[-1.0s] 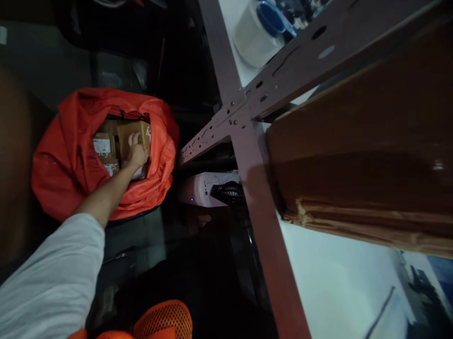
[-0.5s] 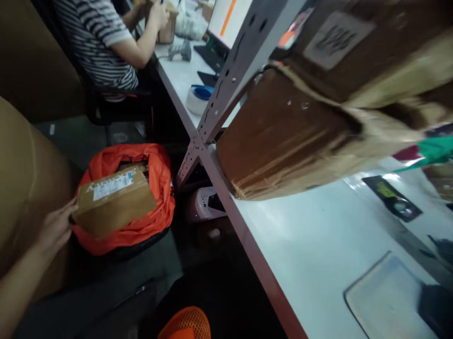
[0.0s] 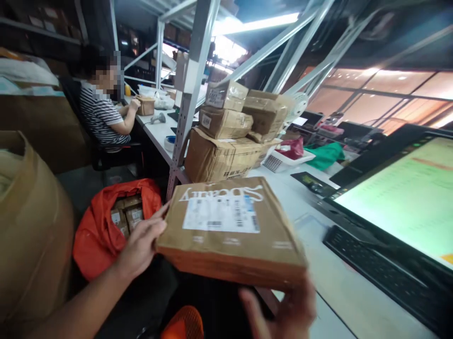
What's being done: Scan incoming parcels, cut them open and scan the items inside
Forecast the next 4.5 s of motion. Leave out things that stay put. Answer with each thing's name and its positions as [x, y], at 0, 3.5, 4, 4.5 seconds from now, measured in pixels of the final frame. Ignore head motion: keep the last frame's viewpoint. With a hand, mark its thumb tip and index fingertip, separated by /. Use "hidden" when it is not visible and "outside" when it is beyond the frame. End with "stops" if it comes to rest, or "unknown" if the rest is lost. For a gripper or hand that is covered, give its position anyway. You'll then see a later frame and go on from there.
brown cardboard parcel with white lettering and label: [230, 231] hidden [274, 228] [243, 219]
flat taped brown cardboard parcel: hidden [124, 221] [177, 209] [283, 185]
left hand: [164, 221]/[174, 215] [143, 222]/[139, 207] unknown

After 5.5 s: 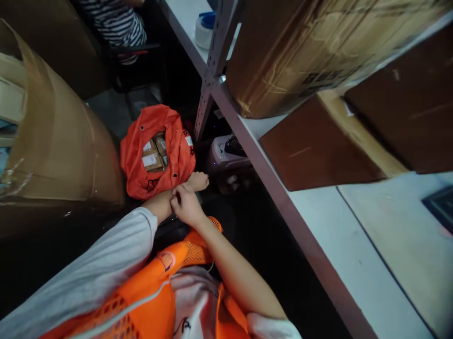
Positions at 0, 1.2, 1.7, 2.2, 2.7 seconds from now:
small brown cardboard parcel with white logo: hidden hidden [135, 157] [134, 154] [158, 166]
right hand: [173, 201]/[171, 200] [206, 187]/[206, 192] [208, 189]/[209, 194] [217, 194]/[218, 198] [172, 185]/[179, 151]

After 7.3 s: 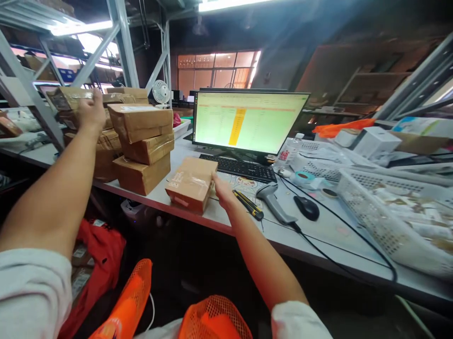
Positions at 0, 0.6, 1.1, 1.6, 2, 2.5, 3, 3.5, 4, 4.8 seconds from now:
small brown cardboard parcel with white logo: [192, 184] [190, 186] [181, 192] [194, 186] [195, 185] stops
gray handheld barcode scanner: [275, 202] [275, 202] [273, 197] [271, 196] [271, 197] [270, 191] [236, 215] [266, 187] [276, 193] [276, 193]
left hand: [100, 88]/[99, 103] [185, 203]/[186, 186] [169, 209]/[169, 200] [182, 190]/[182, 186] [195, 193]/[186, 177] [176, 164]/[181, 172] [174, 183]/[173, 169] [188, 195]/[174, 171] stops
right hand: [213, 169]/[210, 178] [284, 206]/[292, 201] [272, 203]/[282, 197] [271, 204]/[279, 197] [274, 205]/[279, 196] [271, 203]/[275, 195] [246, 246]/[239, 225] [267, 202]/[271, 203] [268, 177]/[270, 173] [242, 173]/[252, 171]

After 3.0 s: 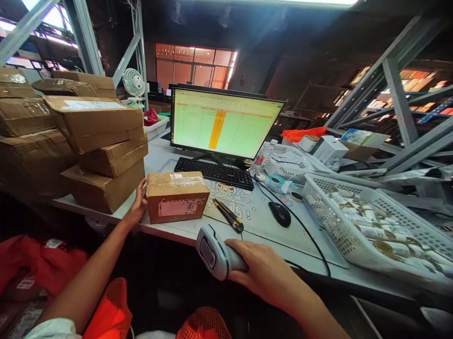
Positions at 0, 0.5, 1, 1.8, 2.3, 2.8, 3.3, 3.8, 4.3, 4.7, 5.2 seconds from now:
small brown cardboard parcel with white logo: [177, 196] [177, 194] [172, 194] [174, 194] [176, 195] [176, 198] [176, 200] [164, 176] [170, 184] [170, 183] [173, 189]
gray handheld barcode scanner: [218, 254] [247, 203] [257, 213] stops
yellow and black utility knife: [229, 216] [229, 216] [229, 216] [229, 216] [220, 201] [221, 196] [220, 198] [235, 207] [204, 193] [211, 207] [199, 180]
left hand: [144, 200]/[146, 178] [164, 210]/[147, 180] [163, 210]/[147, 182] [162, 210]/[147, 182] [161, 211]/[151, 183] [159, 213]/[159, 192] [160, 214]/[160, 192] [163, 193]/[148, 160] [169, 198]/[177, 169] [168, 194]/[169, 166] [165, 210]/[150, 170]
right hand: [227, 273]/[219, 246] [245, 211]/[249, 210] [247, 184]/[248, 179] [221, 178]/[231, 175] [223, 205]/[219, 204] [213, 189]/[207, 186] [215, 196]/[208, 182] [231, 212]/[228, 188] [203, 193]/[191, 171] [213, 210]/[198, 190] [204, 185]/[177, 174]

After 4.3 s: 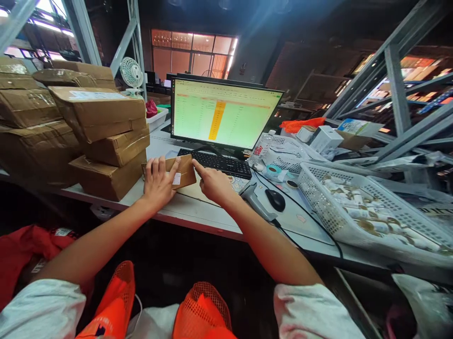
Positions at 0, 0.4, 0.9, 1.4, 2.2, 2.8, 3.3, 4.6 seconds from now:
small brown cardboard parcel with white logo: [173, 172] [174, 171] [177, 176] [180, 182] [181, 183] [183, 180] stops
yellow and black utility knife: [206, 179] [213, 192] [202, 166] [230, 184] [223, 197] stops
left hand: [173, 186]/[180, 157] [172, 182]/[173, 155] [170, 195]/[155, 159] [160, 194]/[153, 167] [180, 184]/[175, 180] [183, 179]/[177, 177] [178, 184]/[175, 182] [183, 183]/[184, 173]
right hand: [205, 180]/[193, 160] [214, 195]/[199, 177] [206, 172]/[181, 161] [230, 188]/[218, 179] [177, 172]/[182, 160] [179, 144]/[189, 152] [180, 145]/[189, 151] [160, 150]/[170, 158]

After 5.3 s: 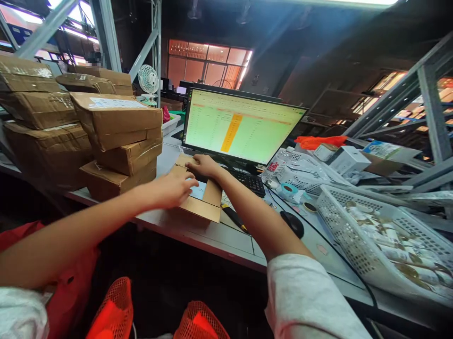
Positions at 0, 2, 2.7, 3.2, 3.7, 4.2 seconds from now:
gray handheld barcode scanner: [266, 214] [266, 214] [266, 214] [266, 212] [220, 206] [264, 209]
small white and pink product box: hidden hidden [195, 198] [199, 211] [193, 214] [189, 193]

